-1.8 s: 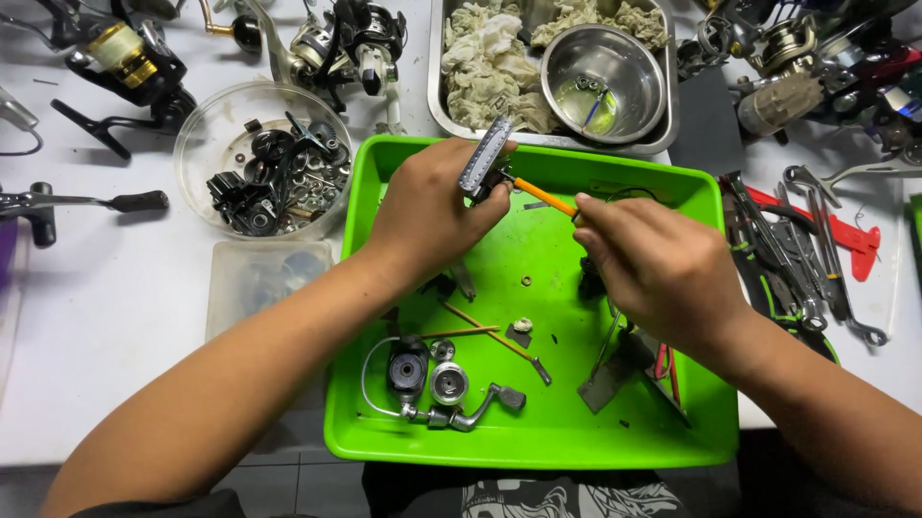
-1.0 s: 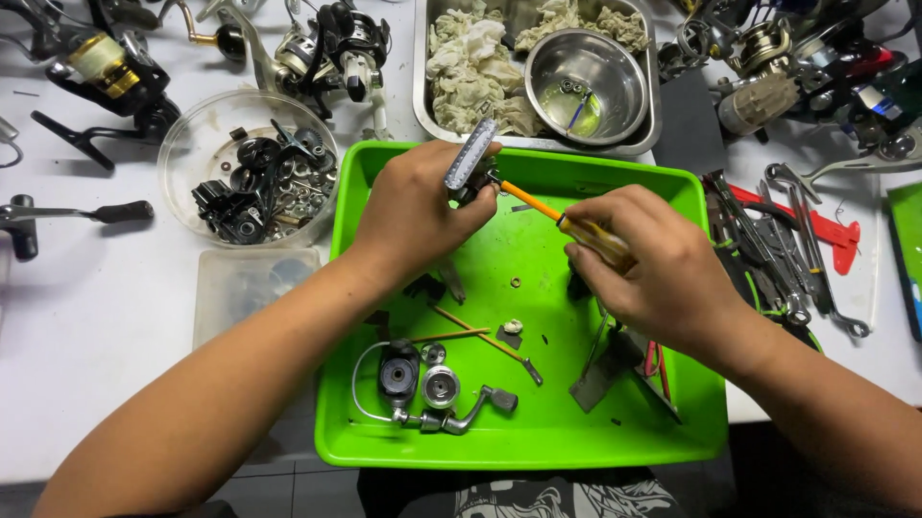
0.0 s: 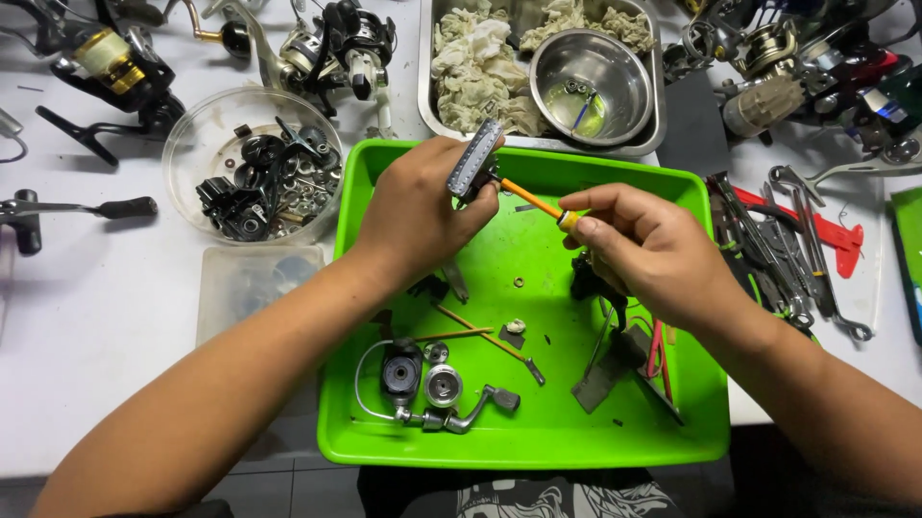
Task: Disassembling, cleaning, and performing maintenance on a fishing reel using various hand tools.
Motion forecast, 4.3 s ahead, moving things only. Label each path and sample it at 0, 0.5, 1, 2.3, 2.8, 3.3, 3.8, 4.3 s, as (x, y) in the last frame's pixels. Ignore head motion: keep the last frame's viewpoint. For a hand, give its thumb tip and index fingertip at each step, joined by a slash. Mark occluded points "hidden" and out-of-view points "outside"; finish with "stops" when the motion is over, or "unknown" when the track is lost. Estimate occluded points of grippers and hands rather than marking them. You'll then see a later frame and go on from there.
dark gray fishing reel body: (477, 170) (481, 171) (476, 164) (464, 140) (467, 144) stops
orange and yellow screwdriver: (568, 220) (566, 227) (557, 212) (608, 192) (597, 191) (595, 192) (597, 200) (594, 202)
left hand: (493, 187)/(479, 178) (493, 188)/(479, 178) (489, 184)/(470, 180) (490, 164)/(492, 126) (494, 167)/(497, 138) (495, 170)/(499, 136) stops
right hand: (591, 229)/(566, 205) (589, 234)/(560, 209) (566, 230)/(555, 208) (616, 211)/(614, 184) (607, 208)/(605, 187) (601, 205)/(600, 186) (600, 218)/(604, 172) (599, 210)/(605, 200)

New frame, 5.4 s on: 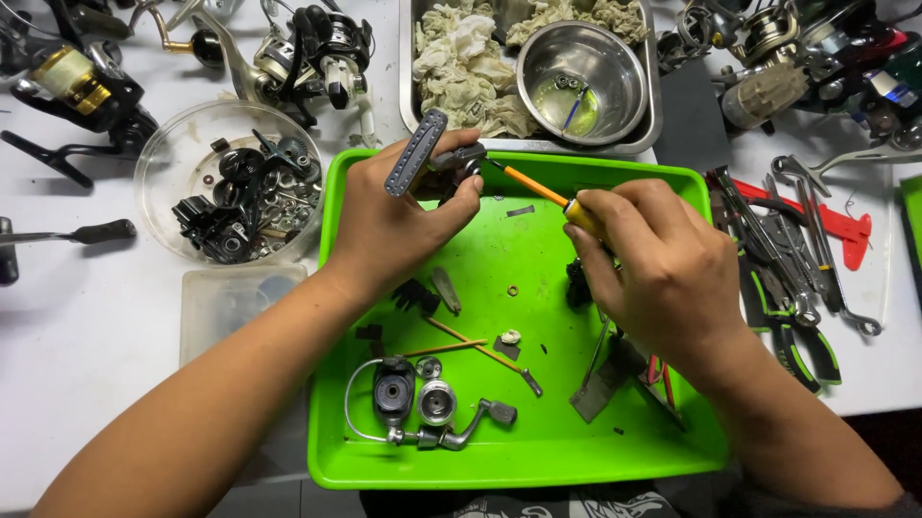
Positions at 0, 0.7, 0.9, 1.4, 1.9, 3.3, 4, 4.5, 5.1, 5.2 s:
right hand: (576, 222)/(586, 195) (573, 219)/(583, 197) (559, 227)/(575, 183) (565, 222)/(577, 199) (561, 230)/(569, 187) (560, 229)/(580, 179) (562, 229)/(584, 195) (570, 212)/(578, 193) (571, 219)/(590, 199) (565, 215)/(583, 193)

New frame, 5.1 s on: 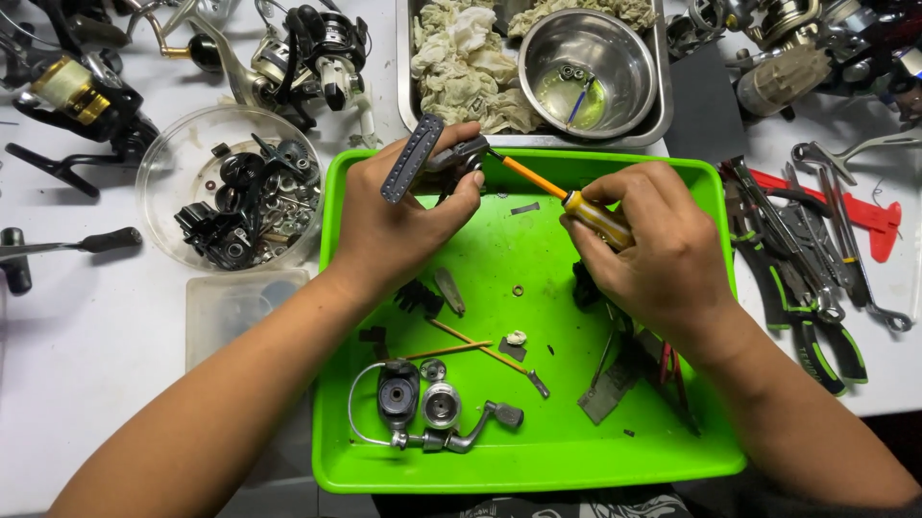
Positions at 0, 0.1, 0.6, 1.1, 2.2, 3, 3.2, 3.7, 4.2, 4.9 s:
dark gray fishing reel body: (442, 161) (444, 161) (449, 168) (454, 174) (451, 162) (469, 221) stops
orange and yellow screwdriver: (573, 203) (573, 200) (574, 205) (574, 207) (594, 223) (548, 370) stops
crumpled white tissue wad: hidden hidden hidden hidden hidden hidden hidden outside (479, 60) outside
left hand: (477, 178)/(478, 129) (477, 176)/(478, 130) (479, 180)/(481, 139) (483, 183)/(484, 149) (482, 187)/(464, 130) (470, 237)/(447, 234) (467, 238)/(447, 222) (337, 42)/(418, 59) outside outside
right hand: (574, 218)/(592, 197) (567, 213)/(585, 191) (565, 215)/(576, 181) (570, 218)/(565, 174) (601, 236)/(576, 200) (563, 328)/(577, 312) (527, 60)/(519, 49) outside (435, 26)/outside outside

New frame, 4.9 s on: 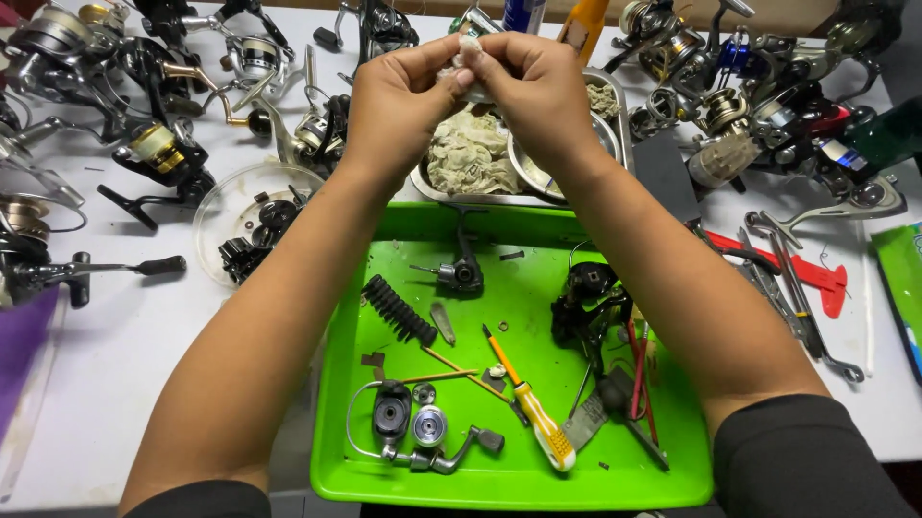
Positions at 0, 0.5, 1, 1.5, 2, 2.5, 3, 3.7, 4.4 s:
crumpled white tissue wad: (467, 52) (511, 67) (524, 55) (539, 44) (484, 74) (474, 66) (463, 58) (443, 125) (452, 50)
left hand: (476, 75)/(471, 37) (503, 81)/(515, 64) (481, 66)/(493, 71) (460, 67)/(475, 29) (473, 148)/(509, 94) (484, 36)/(487, 76) (457, 114)/(464, 104) (464, 155)/(498, 145) (411, 66)/(401, 54)
right hand: (465, 50)/(458, 59) outside (502, 38)/(488, 38) (539, 11)/(545, 56) (515, 78)/(487, 65) (489, 42)/(511, 91) (498, 76)/(468, 54) (473, 134)/(453, 129) (457, 55)/(454, 52)

